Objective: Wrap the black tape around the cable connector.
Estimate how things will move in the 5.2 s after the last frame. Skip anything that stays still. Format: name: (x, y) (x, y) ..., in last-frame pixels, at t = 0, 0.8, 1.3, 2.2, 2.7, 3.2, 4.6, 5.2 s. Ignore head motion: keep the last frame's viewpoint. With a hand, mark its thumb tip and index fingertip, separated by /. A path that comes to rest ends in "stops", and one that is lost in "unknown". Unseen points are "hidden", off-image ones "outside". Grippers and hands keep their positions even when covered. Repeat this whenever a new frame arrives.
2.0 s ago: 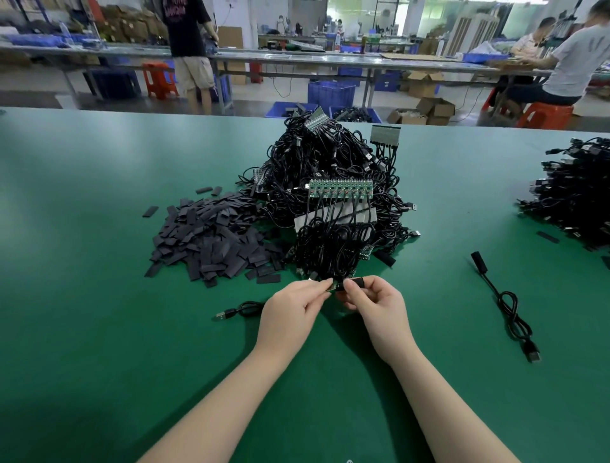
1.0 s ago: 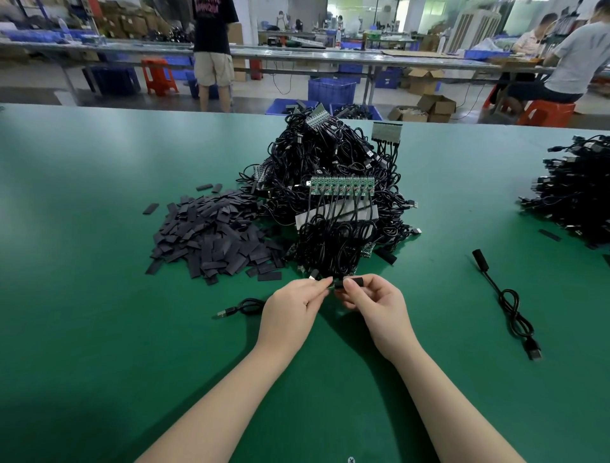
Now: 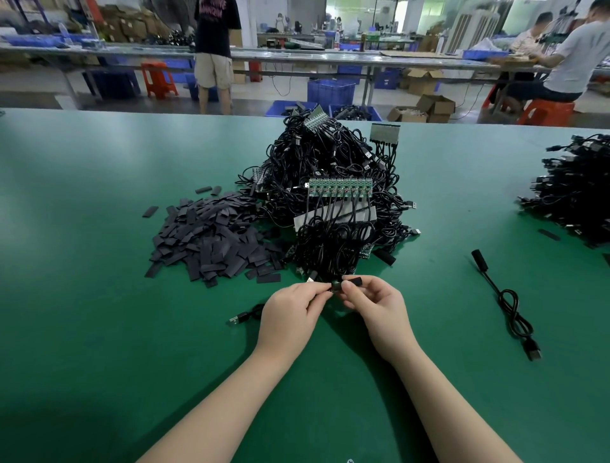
coiled black USB cable: (257, 311) (262, 311) (263, 310) (262, 311) (328, 310) (510, 307) (530, 283) (530, 283)
flat black sleeve: (352, 283) (350, 283) (348, 284) (343, 278) (359, 271) (466, 241) (487, 251) (487, 251)
green circuit board strip with cables: (340, 188) (340, 188) (340, 188) (340, 188) (340, 188) (340, 188) (340, 186) (349, 174)
left hand: (326, 292)/(328, 282) (328, 296)/(329, 282) (328, 298)/(332, 282) (330, 295)/(329, 288) (334, 298)/(341, 275) (329, 293)/(340, 274) (324, 281)/(333, 269) (363, 181)/(356, 176)
right hand: (343, 286)/(342, 282) (342, 286)/(338, 285) (337, 288)/(333, 282) (339, 288)/(354, 257) (343, 286)/(338, 284) (487, 248)/(487, 262) (362, 180)/(366, 181) (362, 175)/(365, 173)

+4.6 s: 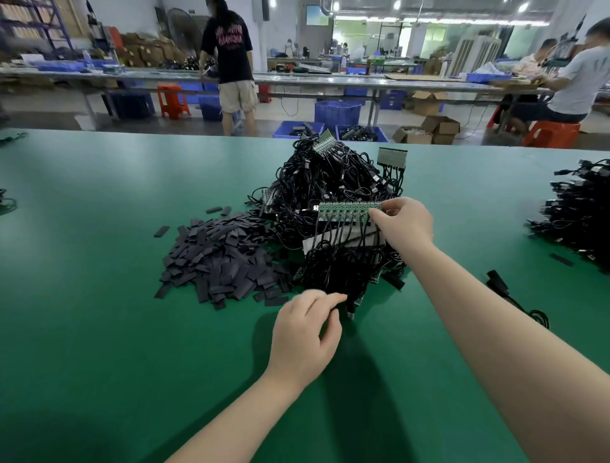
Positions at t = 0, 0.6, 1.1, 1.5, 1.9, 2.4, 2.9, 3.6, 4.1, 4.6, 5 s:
green circuit board strip with cables: (349, 211) (358, 200) (360, 201) (349, 202) (334, 215) stops
coiled black USB cable: hidden hidden (385, 251) (474, 287) (347, 326) (147, 315) (234, 329) (279, 328) stops
flat black sleeve: hidden hidden hidden hidden hidden hidden (305, 302) (358, 313) (364, 318) (374, 313) (376, 312)
left hand: (333, 308)/(342, 295) (372, 207)/(365, 202) (372, 205)/(363, 198) (355, 201)/(352, 191) (366, 252)/(366, 237) (240, 275)/(237, 286) (283, 285)/(290, 283) (354, 329)/(350, 310) (348, 326)/(357, 314) (348, 327)/(349, 310) (349, 323)/(348, 309)
right hand: (371, 205)/(375, 206) (371, 201)/(374, 199) (385, 197)/(383, 203) (506, 218)/(509, 224) (363, 278)/(376, 278) (270, 314)/(270, 291) (305, 301)/(295, 295) (361, 311)/(365, 306) (352, 322)/(353, 314) (361, 316)/(363, 306) (364, 316)/(364, 306)

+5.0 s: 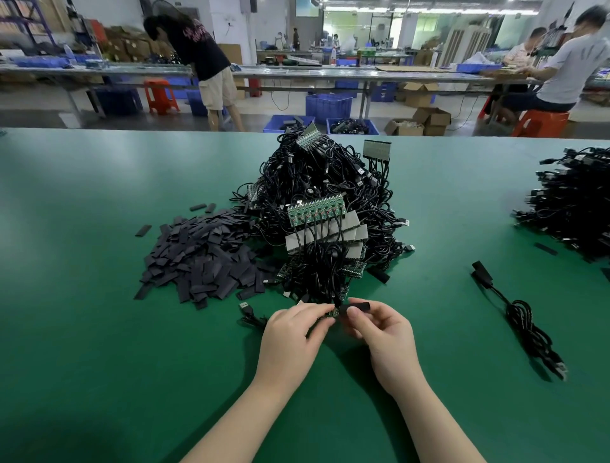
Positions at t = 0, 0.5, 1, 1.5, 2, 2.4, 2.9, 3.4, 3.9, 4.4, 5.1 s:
flat black sleeve: (358, 307) (356, 309) (352, 308) (347, 311) (352, 308) (352, 308) (352, 309) (347, 309) stops
right hand: (347, 312)/(346, 302) (344, 313)/(344, 303) (342, 312)/(342, 301) (337, 318)/(337, 309) (343, 314)/(343, 306) (344, 312)/(343, 306) (344, 314)/(342, 306) (340, 316)/(338, 306) stops

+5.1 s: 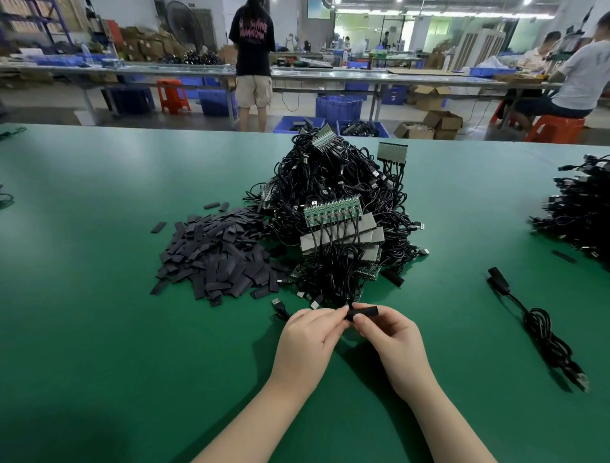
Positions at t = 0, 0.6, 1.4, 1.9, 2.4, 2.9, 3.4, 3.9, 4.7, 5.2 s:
green circuit board strip with cables: (333, 212) (333, 212) (333, 212) (333, 212) (333, 212) (333, 212) (337, 206) (343, 199) (333, 205) (330, 215)
coiled black USB cable: (286, 318) (286, 317) (336, 328) (382, 322) (545, 326) (541, 335) stops
flat black sleeve: (366, 312) (360, 308) (372, 305) (428, 274) (499, 277) (504, 276) stops
coiled black USB cable: hidden hidden hidden hidden hidden hidden hidden (366, 248) (398, 260) (275, 335)
left hand: (341, 323)/(344, 308) (344, 326)/(345, 306) (357, 325)/(348, 298) (349, 323)/(359, 313) (346, 326)/(359, 311) (343, 295)/(347, 286) (345, 208)/(338, 193) (353, 198)/(350, 202) (341, 197)/(334, 181) (269, 239)/(275, 230)
right hand: (354, 317)/(352, 305) (356, 319)/(362, 291) (361, 313)/(361, 328) (421, 286)/(419, 290) (511, 296)/(519, 307) (362, 204)/(371, 189) (355, 201)/(354, 204) (356, 195)/(359, 200) (427, 198)/(428, 208) (348, 273)/(354, 276)

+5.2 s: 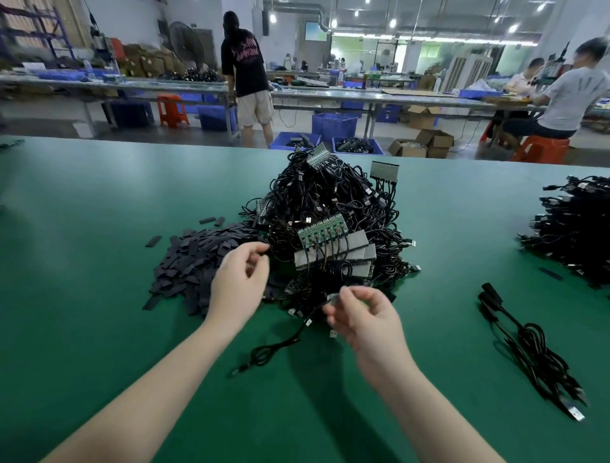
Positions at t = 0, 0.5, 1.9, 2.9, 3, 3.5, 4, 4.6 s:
coiled black USB cable: (267, 352) (247, 359) (244, 353) stops
flat black sleeve: hidden (251, 294) (331, 328) (342, 327) (342, 327) (342, 328) (339, 332) (347, 325)
left hand: (263, 256)/(269, 247) (261, 299)/(256, 278) (318, 341)/(322, 336) (322, 338)/(330, 318) (321, 336)/(329, 319) (323, 338)/(330, 317) (322, 339)/(329, 319) (326, 336)/(320, 318)
right hand: (340, 290)/(346, 293) (323, 336)/(329, 338) (329, 336)/(324, 325) (336, 332)/(340, 319) (337, 332)/(340, 319) (337, 331)/(341, 323) (330, 339)/(330, 323) (338, 327)/(338, 330)

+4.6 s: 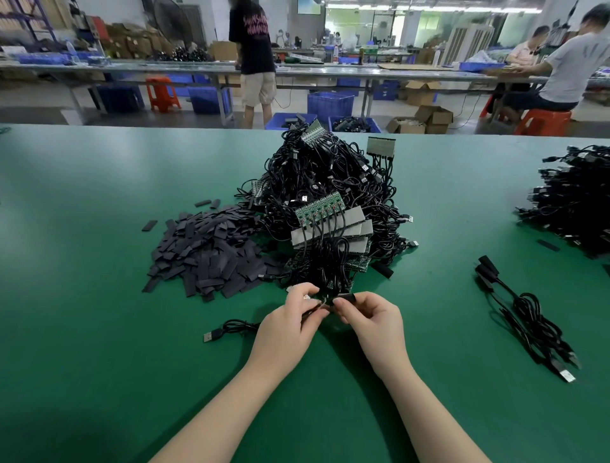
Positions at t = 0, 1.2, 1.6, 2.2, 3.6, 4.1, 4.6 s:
coiled black USB cable: (239, 327) (240, 326) (240, 324) (242, 324) (252, 321) stops
flat black sleeve: (345, 299) (346, 302) (346, 303) (338, 307) (342, 306) (341, 307) (334, 304)
left hand: (324, 310)/(318, 293) (321, 313)/(326, 298) (322, 313)/(328, 298) (322, 318)/(327, 298) (324, 313)/(326, 304) (321, 319)/(324, 301) (320, 320)/(320, 300)
right hand: (336, 301)/(336, 304) (337, 305)/(335, 303) (336, 306)/(336, 304) (327, 312)/(327, 305) (327, 309)/(325, 306) (324, 311)/(323, 310) (331, 313)/(333, 283)

